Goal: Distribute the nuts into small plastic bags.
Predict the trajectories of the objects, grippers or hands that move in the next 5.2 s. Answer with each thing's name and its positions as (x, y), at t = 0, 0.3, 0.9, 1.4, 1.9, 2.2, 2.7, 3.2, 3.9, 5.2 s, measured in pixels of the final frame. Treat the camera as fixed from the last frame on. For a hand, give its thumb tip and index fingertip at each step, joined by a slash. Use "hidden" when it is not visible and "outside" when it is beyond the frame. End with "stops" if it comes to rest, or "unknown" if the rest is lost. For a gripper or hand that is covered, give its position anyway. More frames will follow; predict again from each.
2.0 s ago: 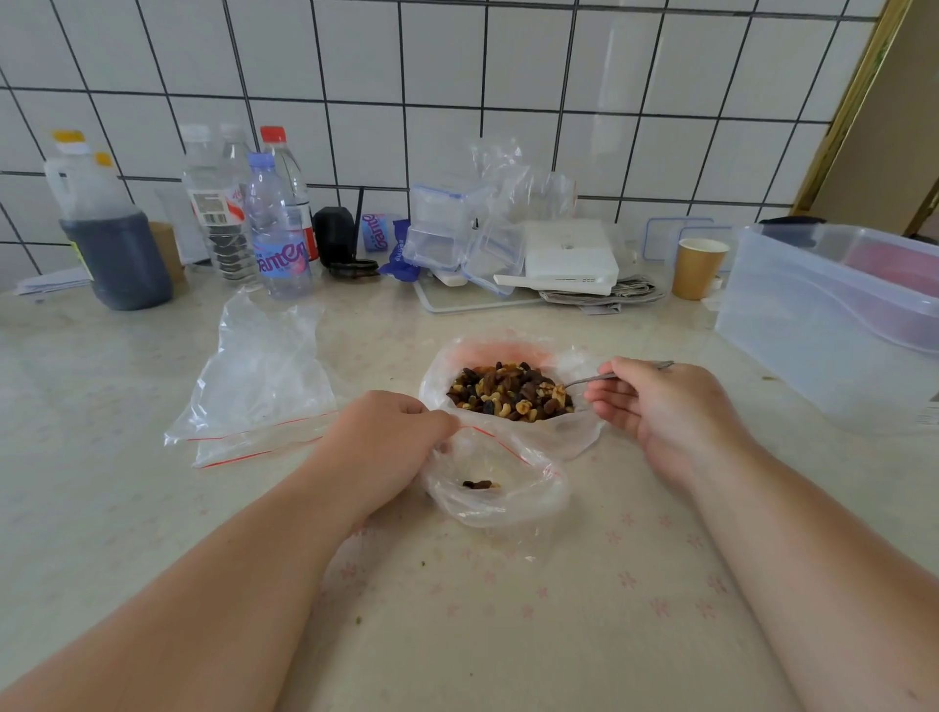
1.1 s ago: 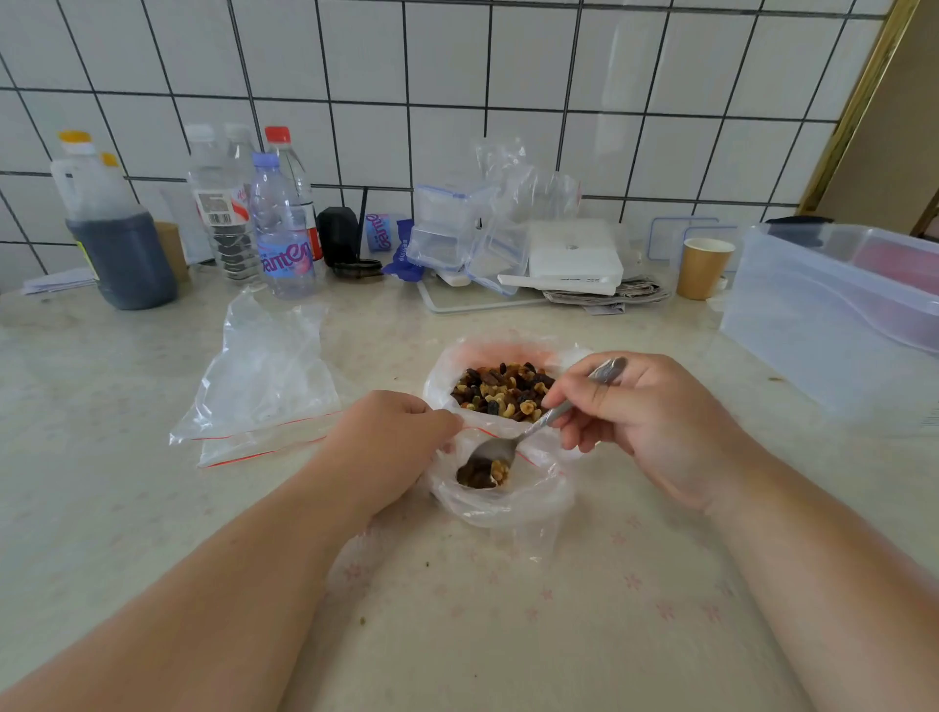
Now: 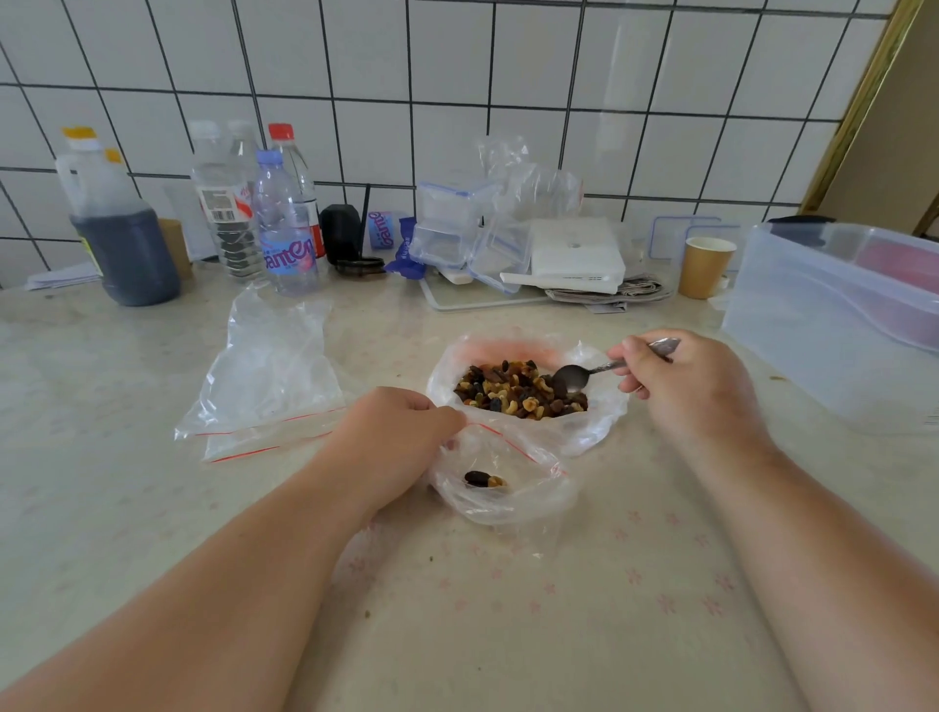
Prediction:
metal spoon: (609, 367) (597, 368) (591, 381) (589, 370) (559, 405) (557, 397) (613, 353) (606, 367) (599, 369) (587, 356)
left hand: (458, 415)/(450, 444) (457, 415)/(450, 446) (458, 413)/(453, 442) (456, 415)/(443, 445) (450, 417)/(441, 455) (439, 408)/(419, 450) (411, 390)/(415, 417) (437, 369)/(431, 413) (430, 377)/(431, 415) (433, 378)/(427, 418)
right hand: (629, 336)/(610, 355) (618, 349)/(597, 357) (609, 362)/(593, 375) (621, 353)/(608, 362) (573, 368)/(563, 390) (588, 355)/(570, 378) (640, 327)/(615, 344) (636, 337)/(609, 356) (647, 344)/(620, 358) (638, 316)/(606, 340)

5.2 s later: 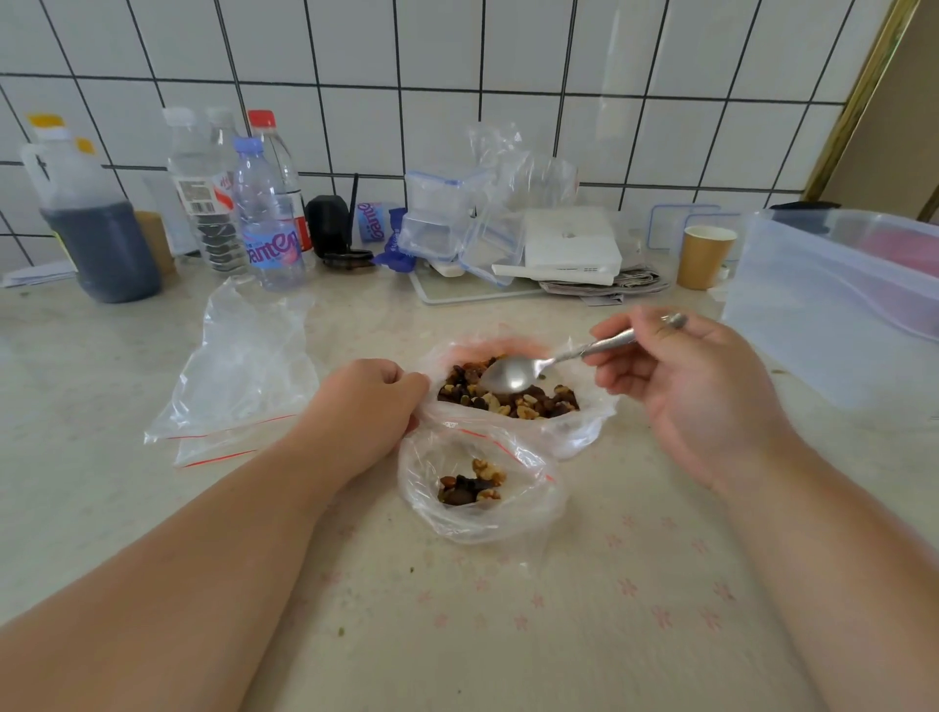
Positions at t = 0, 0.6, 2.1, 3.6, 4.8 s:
metal spoon: (578, 352) (603, 367) (582, 352) (573, 365) (582, 365)
left hand: (418, 376)/(413, 417) (427, 377)/(413, 418) (423, 368)/(408, 399) (428, 373)/(416, 409) (423, 380)/(408, 413)
right hand: (632, 309)/(598, 335) (637, 330)/(611, 355) (635, 306)/(603, 334) (613, 349)/(594, 360) (603, 345)/(578, 353)

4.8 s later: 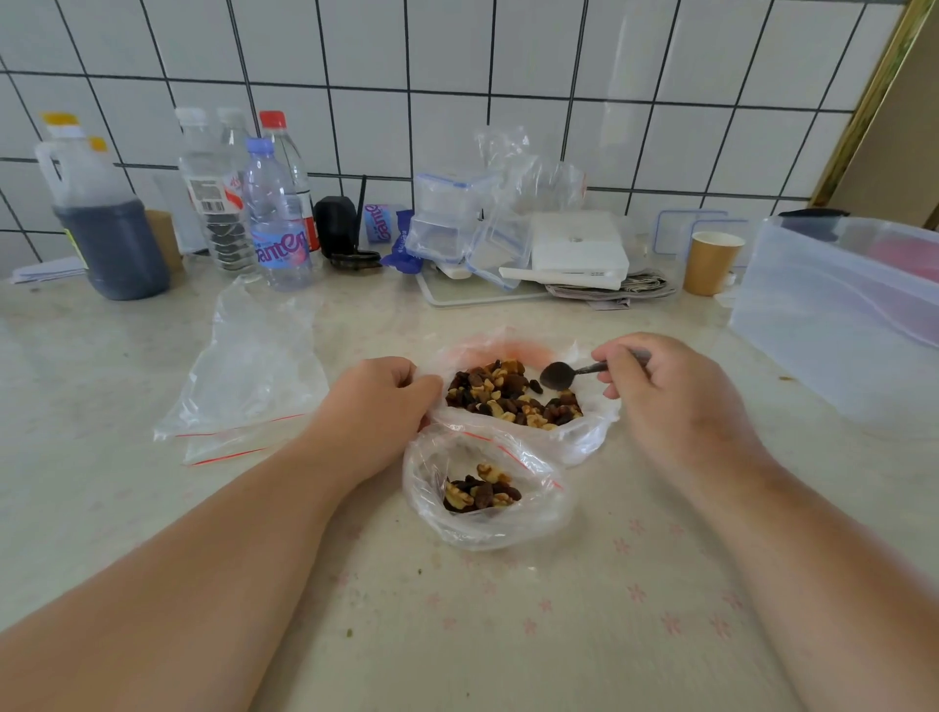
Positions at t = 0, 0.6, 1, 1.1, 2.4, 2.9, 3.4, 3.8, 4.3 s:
metal spoon: (591, 368) (580, 384) (590, 366) (586, 365) (590, 377) (580, 382) (582, 367) (546, 415) (561, 397)
left hand: (431, 381)/(416, 414) (438, 376)/(418, 413) (437, 377)/(414, 409) (436, 377)/(416, 409) (438, 377)/(420, 413) (441, 377)/(421, 413) (439, 378)/(421, 412) (429, 366)/(422, 404) (445, 421)/(422, 485)
right hand: (613, 349)/(587, 356) (605, 370)/(580, 379) (637, 352)/(608, 358) (636, 346)/(608, 356) (625, 347)/(598, 362) (607, 369)/(588, 376) (623, 347)/(607, 358) (572, 360)/(555, 397) (607, 336)/(575, 372)

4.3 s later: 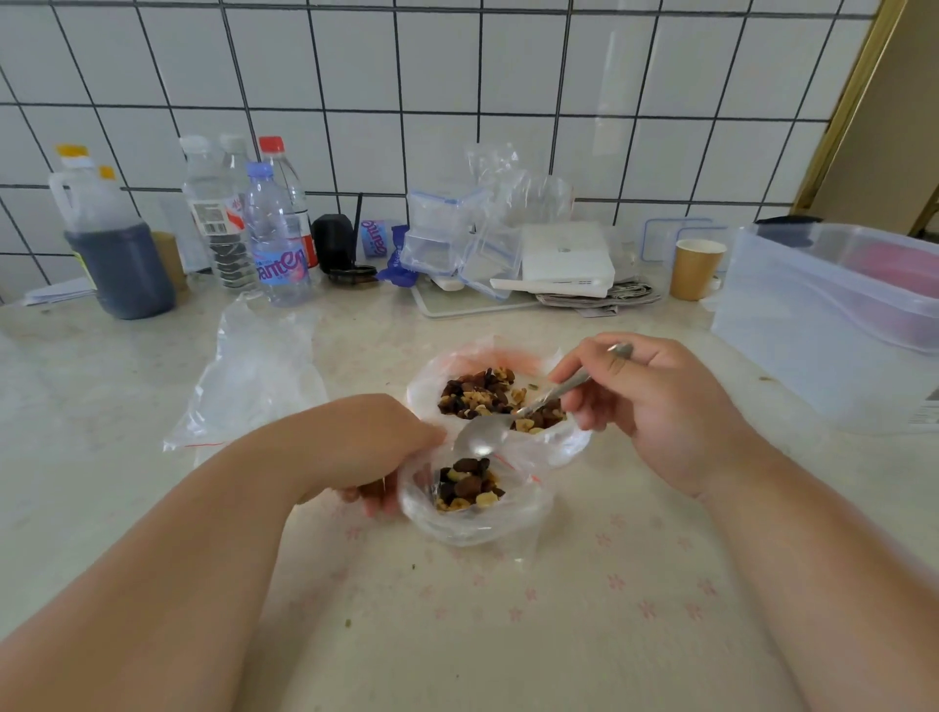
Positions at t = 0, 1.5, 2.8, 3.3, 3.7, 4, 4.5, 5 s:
metal spoon: (541, 401) (575, 372) (589, 367) (590, 383) (577, 383) (576, 371) (511, 436) (574, 365)
left hand: (437, 426)/(416, 488) (445, 412)/(435, 463) (442, 409)/(428, 468) (441, 408)/(429, 463) (442, 409)/(425, 465) (442, 408)/(427, 463) (442, 405)/(422, 470) (442, 406)/(424, 471)
right hand: (582, 344)/(553, 377) (619, 354)/(594, 363) (623, 340)/(598, 353) (619, 359)/(596, 371) (616, 371)/(592, 373) (622, 356)/(598, 361) (543, 394)/(519, 421) (619, 339)/(590, 349)

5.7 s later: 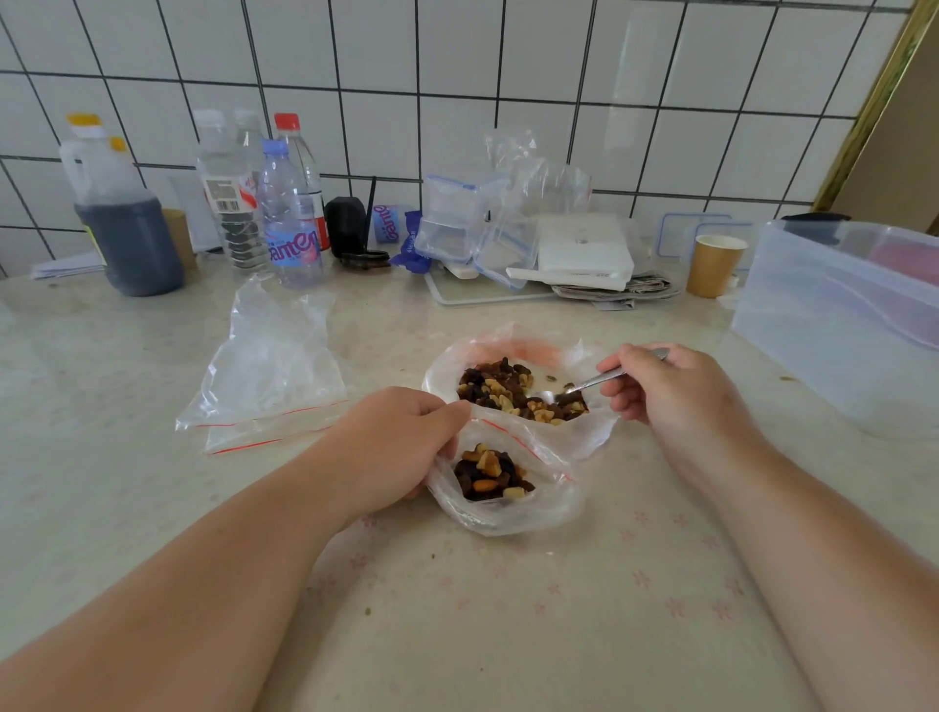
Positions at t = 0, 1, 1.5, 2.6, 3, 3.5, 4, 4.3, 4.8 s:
metal spoon: (593, 382) (554, 400) (576, 370) (589, 382) (593, 368) (540, 422) (609, 354) (581, 371) (586, 388)
right hand: (624, 352)/(599, 370) (596, 342)/(571, 376) (631, 322)/(603, 343) (610, 361)/(590, 375) (634, 346)/(610, 359) (577, 383)/(547, 405) (652, 325)/(623, 342) (611, 351)/(587, 362) (612, 363)/(592, 379)

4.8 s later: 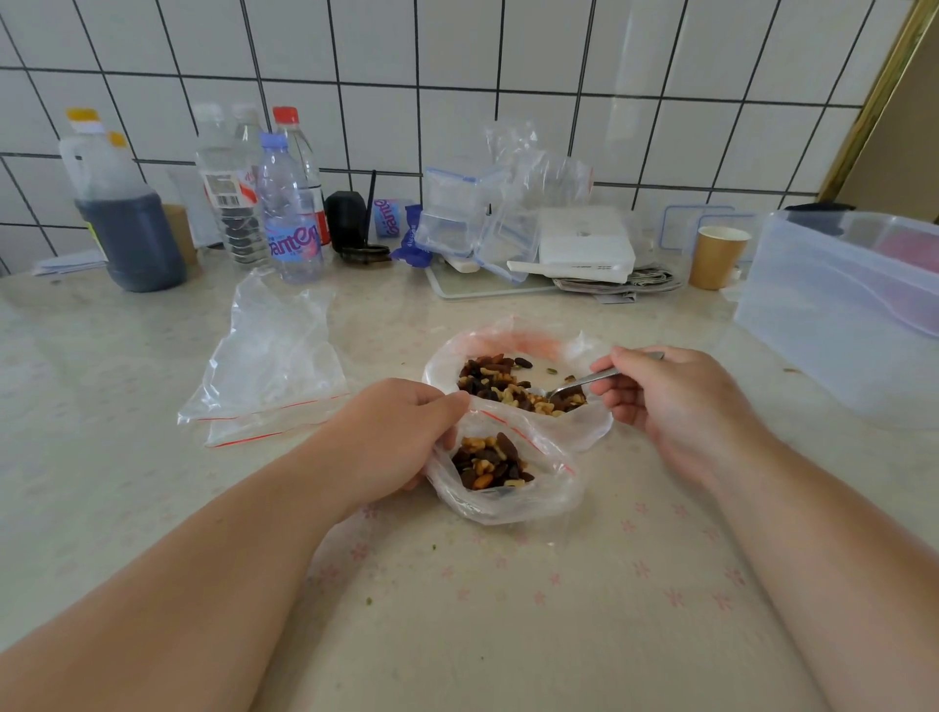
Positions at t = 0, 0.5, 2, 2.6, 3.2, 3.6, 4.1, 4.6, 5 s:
metal spoon: (587, 380) (589, 361) (574, 360) (588, 378) (572, 379) (537, 417) (612, 355) (599, 377) (588, 372)
left hand: (464, 389)/(451, 451) (464, 385)/(446, 451) (463, 387)/(448, 453) (463, 386)/(448, 454) (462, 380)/(449, 451) (463, 383)/(457, 440) (441, 350)/(436, 411) (432, 373)/(428, 415) (435, 373)/(420, 416)
right hand: (613, 355)/(593, 371) (631, 343)/(610, 355) (591, 352)/(573, 346) (612, 356)/(591, 369) (608, 338)/(592, 362) (582, 371)/(550, 392) (651, 327)/(623, 343) (625, 344)/(602, 365) (629, 353)/(605, 364)

